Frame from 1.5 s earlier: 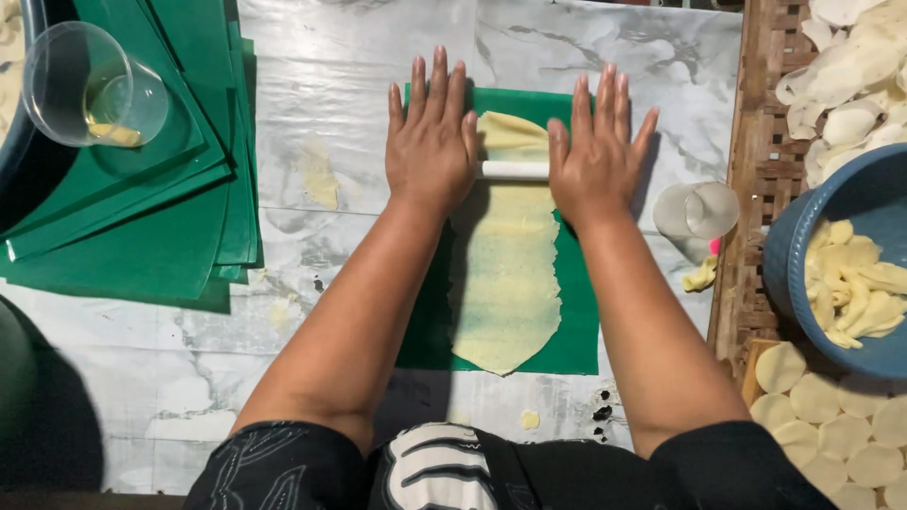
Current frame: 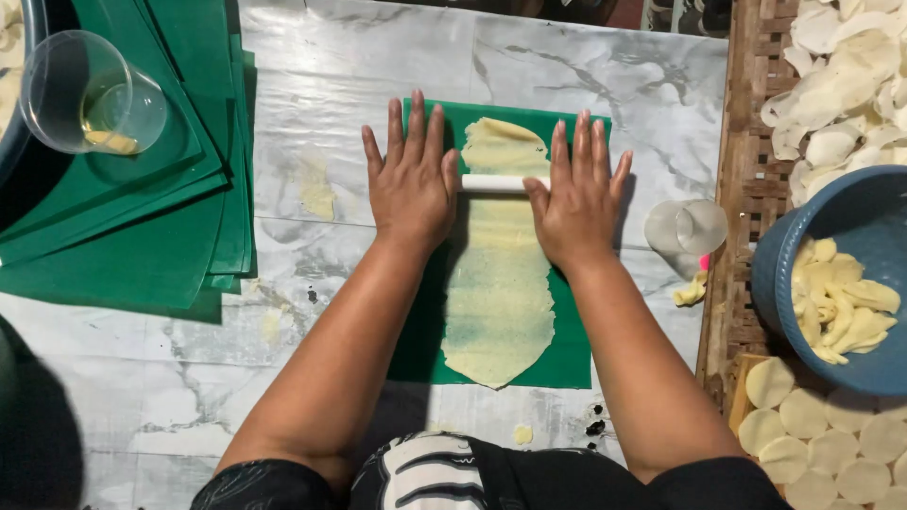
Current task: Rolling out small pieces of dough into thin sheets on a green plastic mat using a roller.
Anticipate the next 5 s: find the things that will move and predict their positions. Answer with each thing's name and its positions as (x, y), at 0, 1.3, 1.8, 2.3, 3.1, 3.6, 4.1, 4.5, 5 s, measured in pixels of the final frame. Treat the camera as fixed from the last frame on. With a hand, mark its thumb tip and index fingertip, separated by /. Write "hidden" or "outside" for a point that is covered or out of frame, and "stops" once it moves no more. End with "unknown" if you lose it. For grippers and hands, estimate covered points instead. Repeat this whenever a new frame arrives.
white rolling pin: (499, 184) (492, 172) (497, 166) (496, 175) (483, 252) (505, 165) (506, 164) (503, 137) (505, 142)
left hand: (453, 152)/(437, 104) (461, 191)/(454, 148) (442, 177)/(464, 157) (433, 203)/(454, 171) (444, 273)/(427, 260) (470, 172)/(467, 128) (460, 156)/(451, 106) (468, 114)/(456, 64) (458, 120)/(446, 117)
right hand: (527, 176)/(560, 123) (516, 166)/(531, 159) (521, 116)/(524, 111) (535, 130)/(544, 98) (514, 181)/(512, 163) (551, 147)/(565, 132) (545, 164)/(583, 118) (537, 122)/(554, 87) (542, 155)/(546, 123)

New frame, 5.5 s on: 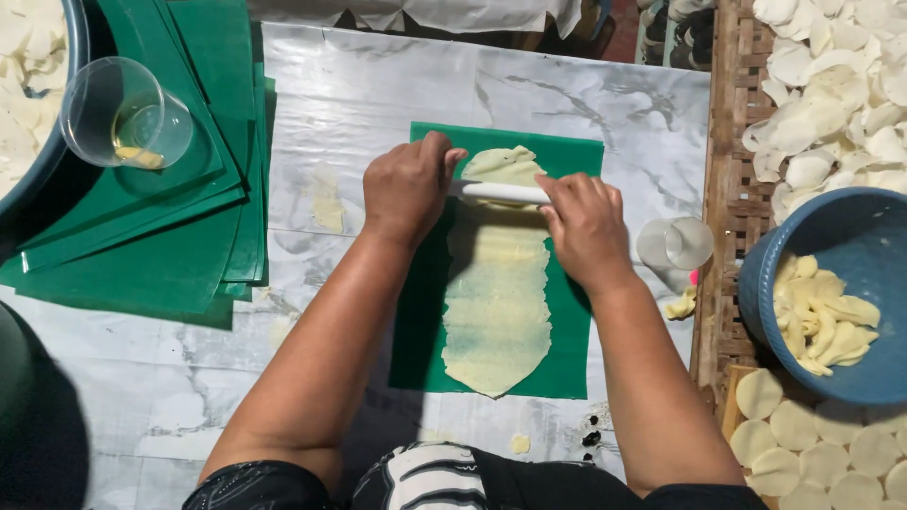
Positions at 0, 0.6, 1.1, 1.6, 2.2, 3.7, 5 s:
white rolling pin: (499, 193) (496, 189) (494, 195) (491, 173) (491, 146) (491, 161) (506, 155)
left hand: (457, 155)/(437, 157) (452, 120)/(430, 71) (454, 154)/(447, 107) (450, 123)/(436, 77) (447, 77)/(426, 32) (450, 105)/(433, 58) (451, 168)/(456, 140)
right hand: (543, 210)/(537, 182) (535, 165)/(556, 127) (527, 181)/(554, 141) (527, 154)/(560, 112) (519, 91)/(546, 56) (518, 123)/(552, 75) (565, 179)/(562, 157)

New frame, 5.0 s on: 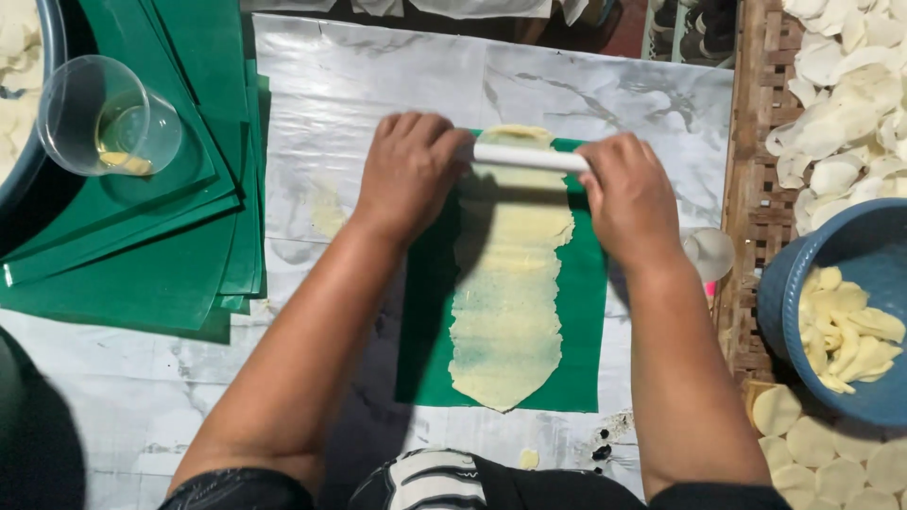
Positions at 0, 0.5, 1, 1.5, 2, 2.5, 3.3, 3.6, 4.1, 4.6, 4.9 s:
white rolling pin: (519, 157) (488, 210) (492, 182) (490, 226) (486, 280) (486, 309) (485, 369) (485, 401) (487, 355) (487, 369) (501, 377)
left hand: (460, 170)/(466, 141) (472, 186)/(459, 143) (461, 133)/(442, 79) (450, 134)/(420, 79) (443, 270)/(431, 220) (444, 277)/(432, 223) (446, 342)/(434, 291) (440, 406)/(438, 364) (452, 314)/(439, 264) (443, 332)/(429, 285) (447, 348)/(439, 310)
right hand: (581, 183)/(579, 160) (541, 197)/(582, 157) (540, 154)/(566, 102) (553, 158)/(582, 110) (529, 282)/(553, 238) (528, 285)/(547, 238) (531, 356)/(543, 308) (531, 420)/(544, 371) (526, 324)/(547, 277) (536, 350)/(553, 308) outside

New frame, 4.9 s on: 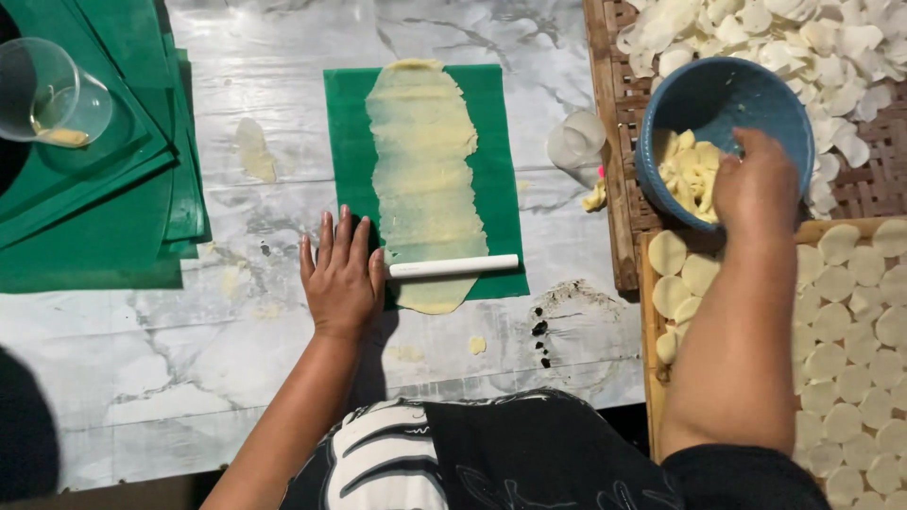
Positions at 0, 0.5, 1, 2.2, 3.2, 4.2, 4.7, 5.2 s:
white rolling pin: (431, 268) (432, 266) (432, 268) (432, 280) (400, 279) (435, 202) (388, 206) (388, 199)
lump of yellow dough: hidden hidden hidden (757, 160) (377, 178) (372, 208) stops
left hand: (378, 248)/(366, 218) (378, 248)/(368, 219) (377, 249)/(366, 220) (388, 265)/(374, 246) (400, 228)/(357, 174) (291, 173)/(267, 138) (322, 174)/(296, 138) (323, 166)/(301, 126)
right hand: (735, 154)/(736, 131) (738, 180)/(744, 172) (713, 187)/(768, 191) (777, 162)/(775, 145) (445, 314)/(443, 279) (481, 238)/(477, 211) (391, 181)/(409, 141) (404, 170)/(422, 131)

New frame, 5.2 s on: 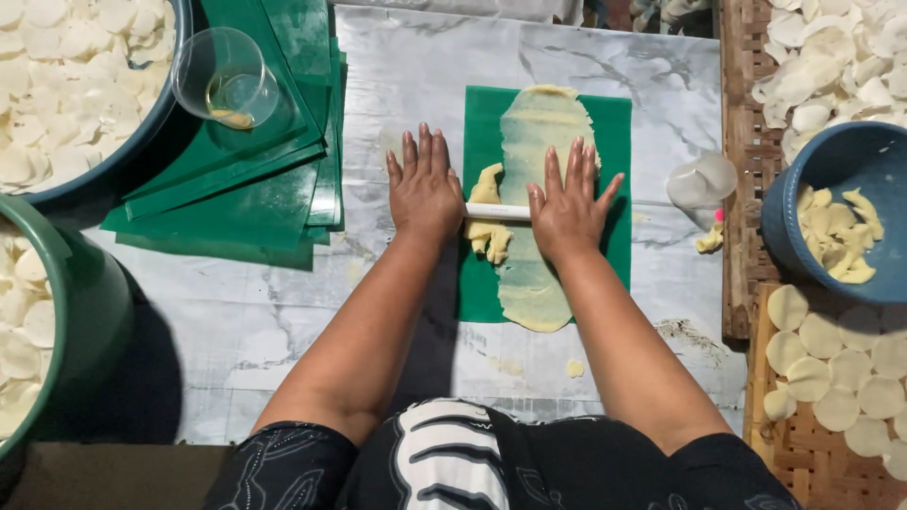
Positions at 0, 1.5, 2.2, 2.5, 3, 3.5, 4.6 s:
left hand: (454, 173)/(439, 134) (443, 179)/(434, 129) (449, 166)/(428, 131) (444, 187)/(427, 144) (446, 209)/(427, 170) (448, 209)/(429, 173) (450, 192)/(434, 153)
right hand: (530, 187)/(551, 152) (517, 224)/(522, 198) (511, 184)/(536, 145) (522, 233)/(525, 214) (512, 251)/(531, 206) (513, 229)/(527, 185) (512, 212)/(539, 169)

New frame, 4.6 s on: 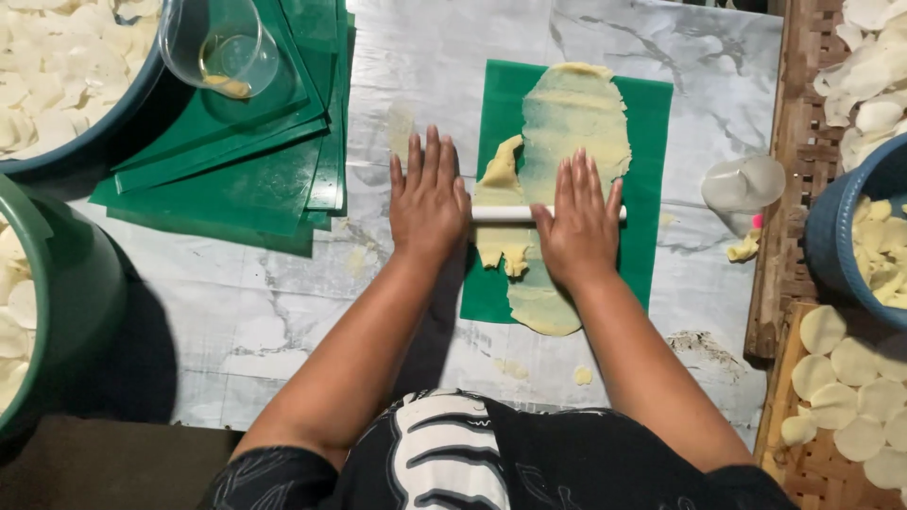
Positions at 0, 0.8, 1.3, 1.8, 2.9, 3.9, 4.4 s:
white rolling pin: (533, 214) (561, 199) (534, 254) (530, 261) (529, 224) (535, 236) (523, 155)
left hand: (463, 181)/(447, 136) (528, 289)/(527, 241) (469, 213)/(456, 171) (465, 230)/(453, 184) (455, 180)/(437, 133) (459, 228)/(452, 199) (461, 130)/(441, 85)
right hand: (529, 206)/(563, 160) (590, 244)/(598, 225) (522, 249)/(544, 203) (518, 256)/(549, 210) (536, 184)/(551, 139) (553, 249)/(550, 224) (529, 158)/(529, 126)

